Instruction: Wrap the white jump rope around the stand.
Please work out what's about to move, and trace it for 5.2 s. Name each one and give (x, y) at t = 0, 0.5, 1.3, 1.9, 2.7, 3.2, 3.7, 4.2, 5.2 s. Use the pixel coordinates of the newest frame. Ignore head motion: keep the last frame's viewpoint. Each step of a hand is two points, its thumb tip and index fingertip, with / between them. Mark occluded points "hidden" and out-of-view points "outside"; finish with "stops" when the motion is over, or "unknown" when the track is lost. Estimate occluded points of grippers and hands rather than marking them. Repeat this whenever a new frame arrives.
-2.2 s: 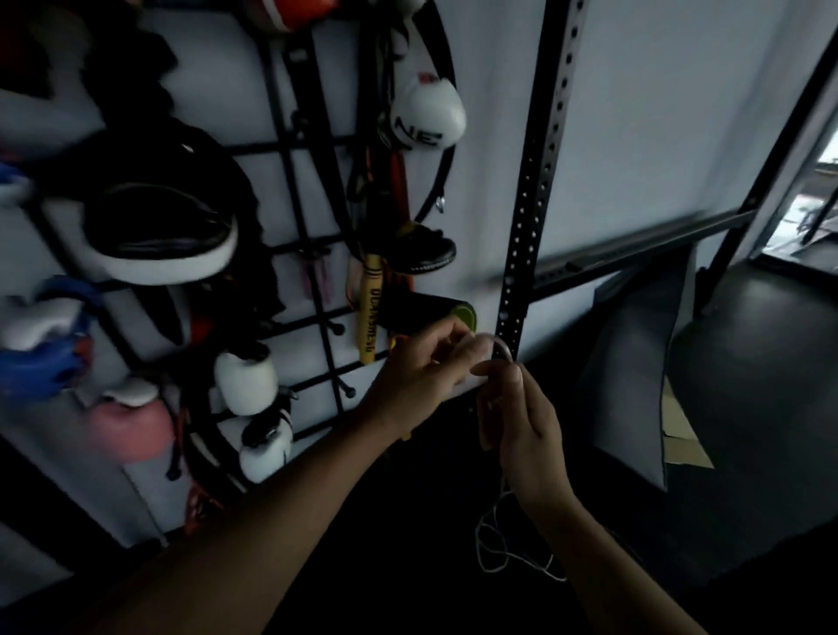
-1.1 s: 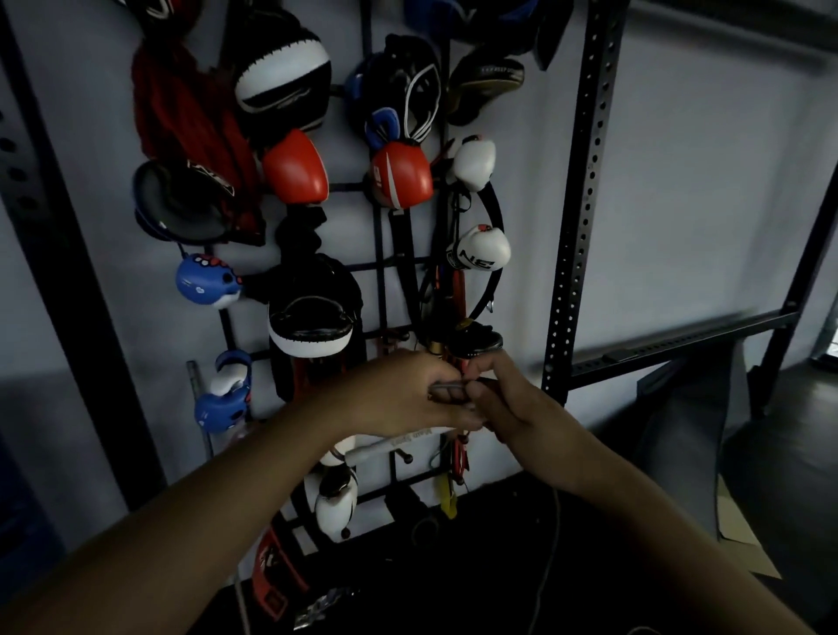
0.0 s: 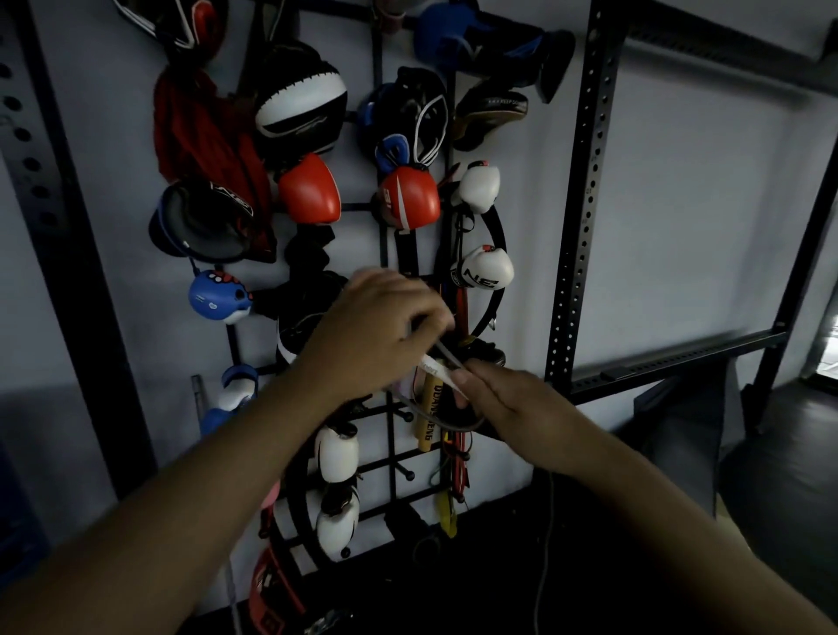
jump rope with white handles and gray cord: (439, 369) (422, 375) (431, 335) (424, 422) (440, 340) (441, 382) (429, 394) (424, 429) (440, 309)
left hand: (444, 318)/(439, 327) (436, 319)/(426, 362) (419, 315)/(431, 324) (483, 413)/(450, 389) (421, 288)/(436, 312) (418, 328)/(423, 309) (472, 366)/(441, 389) (477, 383)/(445, 416) (404, 290)/(445, 314)
right hand: (457, 372)/(458, 404) (527, 341)/(522, 399) (491, 332)/(479, 360) (453, 351)/(466, 362) (496, 335)/(475, 395) (467, 341)/(470, 389) (475, 344)/(462, 392) (488, 348)/(474, 400) (479, 341)/(464, 369)

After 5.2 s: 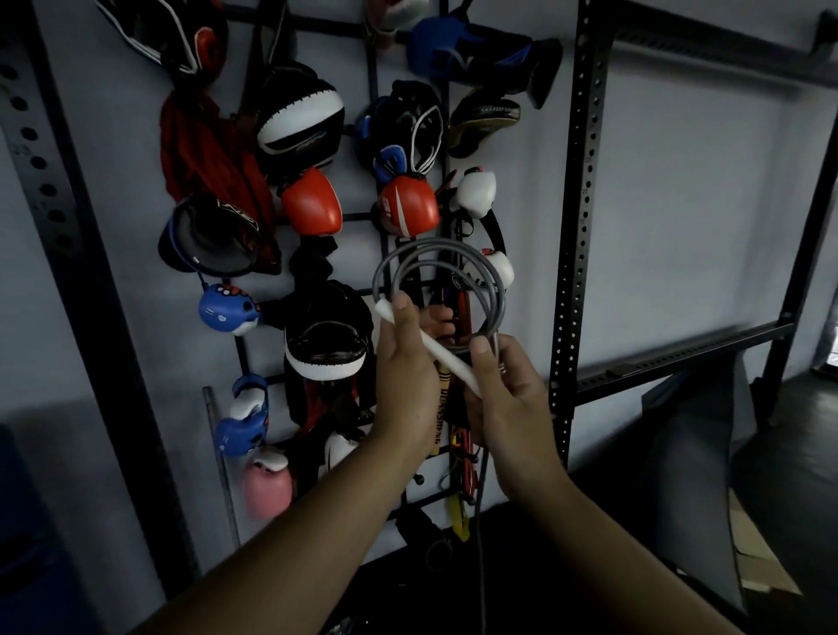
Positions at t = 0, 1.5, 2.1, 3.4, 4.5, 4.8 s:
jump rope with white handles and gray cord: (439, 312) (447, 348) (429, 432) (434, 350) (450, 359) (456, 363)
left hand: (404, 296)/(444, 316) (429, 297)/(447, 321) (463, 413)/(453, 393) (422, 317)/(408, 296) (452, 306)/(452, 313) (441, 308)/(436, 312)
right hand: (476, 341)/(463, 367) (494, 330)/(455, 361) (443, 359)/(443, 376) (473, 357)/(477, 385) (505, 320)/(475, 375) (470, 340)/(465, 360)

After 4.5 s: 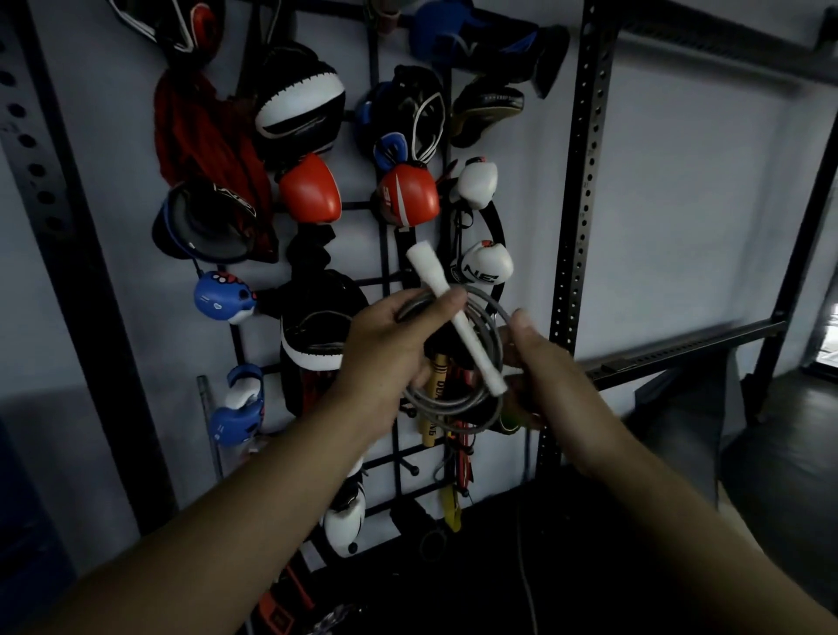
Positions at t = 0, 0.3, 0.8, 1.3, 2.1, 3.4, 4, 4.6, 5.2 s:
jump rope with white handles and gray cord: (456, 348) (461, 353) (455, 422) (478, 316) (440, 342) (464, 368) (451, 412) (456, 314) (443, 384)
left hand: (458, 294)/(458, 302) (447, 297)/(441, 301) (495, 399)/(464, 406) (461, 260)/(439, 311) (469, 333)/(464, 241) (441, 293)/(413, 278) (491, 381)/(460, 414) (417, 296)/(468, 332) (482, 421)/(502, 311)
right hand: (514, 309)/(479, 366) (476, 330)/(470, 350) (455, 331)/(460, 345) (519, 351)/(498, 391) (468, 340)/(478, 361) (483, 324)/(481, 367) (498, 302)/(474, 340) (477, 341)/(459, 344) (454, 364)/(450, 369)

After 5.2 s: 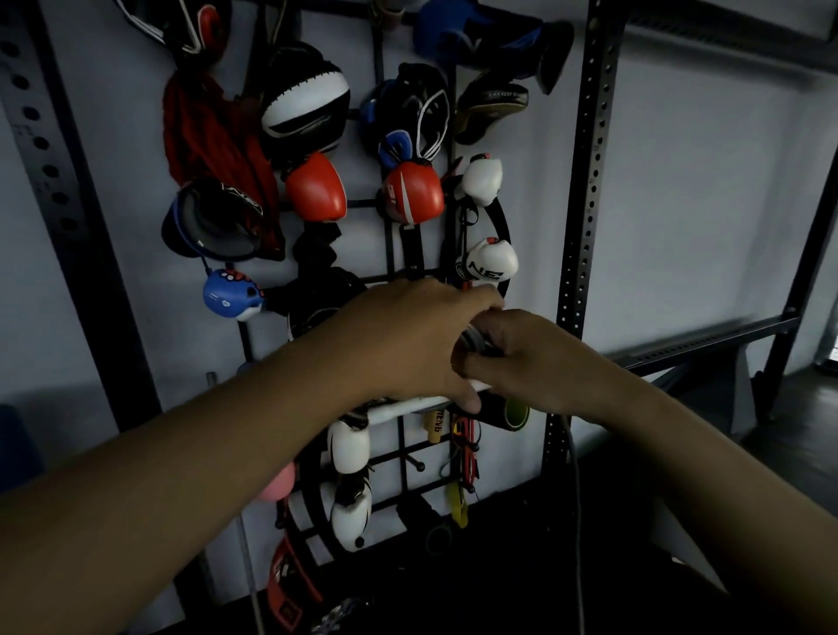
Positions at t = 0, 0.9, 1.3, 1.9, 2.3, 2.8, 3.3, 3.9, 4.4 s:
jump rope with white handles and gray cord: (445, 377) (456, 338) (468, 374) (477, 355) (457, 276) (435, 314) (414, 391) (457, 332) (468, 335)
left hand: (483, 413)/(503, 305) (444, 292)/(446, 290) (466, 299)/(423, 243) (495, 290)/(464, 332) (414, 247)/(464, 288) (418, 264)/(404, 234) (479, 417)/(496, 298) (454, 283)/(456, 281) (449, 273)/(435, 266)
right hand: (456, 358)/(452, 362) (495, 316)/(474, 351) (472, 335)/(473, 352) (547, 303)/(521, 342) (500, 305)/(461, 328) (464, 326)/(468, 355) (449, 365)/(457, 348) (512, 302)/(491, 334) (493, 303)/(482, 287)

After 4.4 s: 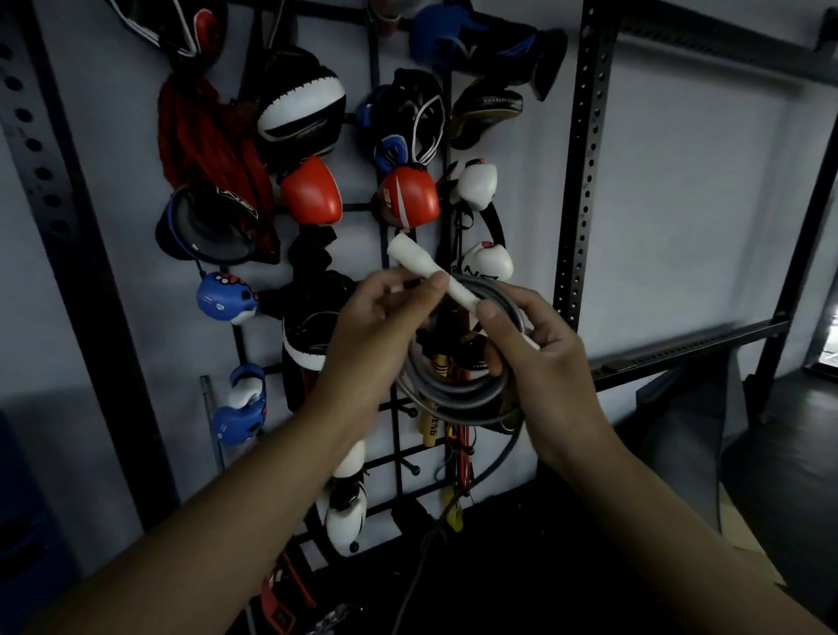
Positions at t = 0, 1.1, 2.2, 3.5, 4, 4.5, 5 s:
jump rope with white handles and gray cord: (462, 340) (506, 286) (428, 387) (454, 353) (444, 380) (489, 282) (461, 281)
left hand: (444, 279)/(430, 272) (478, 256)/(494, 299) (497, 408)/(515, 292) (469, 284)/(434, 217) (483, 363)/(467, 364) (465, 252)/(454, 298) (455, 279)/(467, 310)
right hand: (486, 309)/(476, 294) (528, 304)/(477, 311) (467, 352)/(500, 332) (458, 322)/(463, 322) (513, 279)/(497, 322) (505, 310)/(477, 314) (469, 312)/(456, 338)

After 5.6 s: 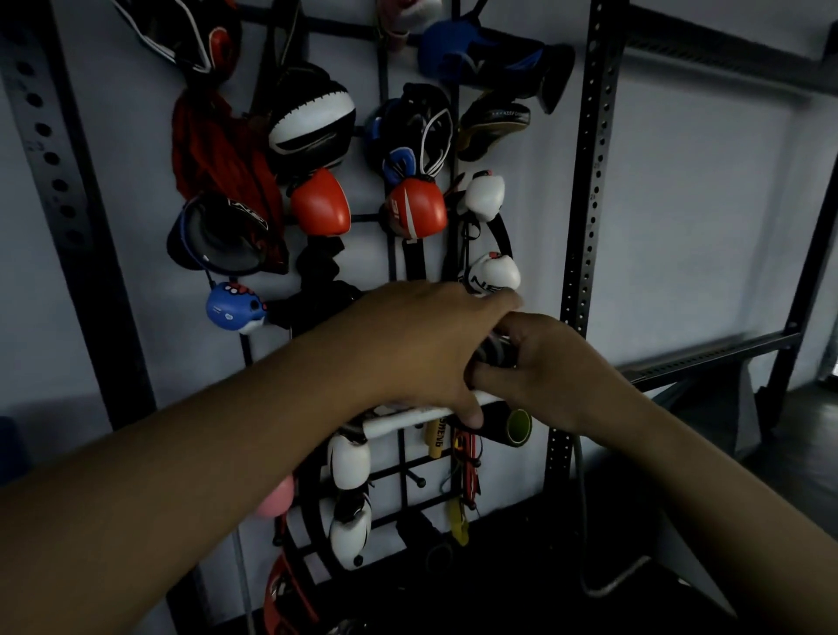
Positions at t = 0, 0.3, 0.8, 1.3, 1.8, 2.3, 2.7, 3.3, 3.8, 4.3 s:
jump rope with white handles and gray cord: (445, 390) (444, 406) (453, 367) (458, 354) (465, 418) (493, 320) (488, 303) (433, 393) (467, 370) (477, 382)
left hand: (486, 429)/(527, 294) (494, 427)/(508, 308) (487, 322)/(481, 297) (457, 298)/(444, 297) (488, 406)/(481, 388) (476, 291)/(483, 329) (485, 311)/(495, 332) (500, 422)/(519, 301) (496, 322)/(489, 317) (470, 300)/(446, 288)
right hand: (462, 370)/(471, 356) (462, 375)/(482, 342) (526, 304)/(495, 354) (489, 322)/(470, 350) (466, 320)/(465, 332) (533, 325)/(482, 329) (498, 342)/(482, 358) (473, 367)/(476, 362) (526, 297)/(497, 325) (491, 344)/(478, 337)

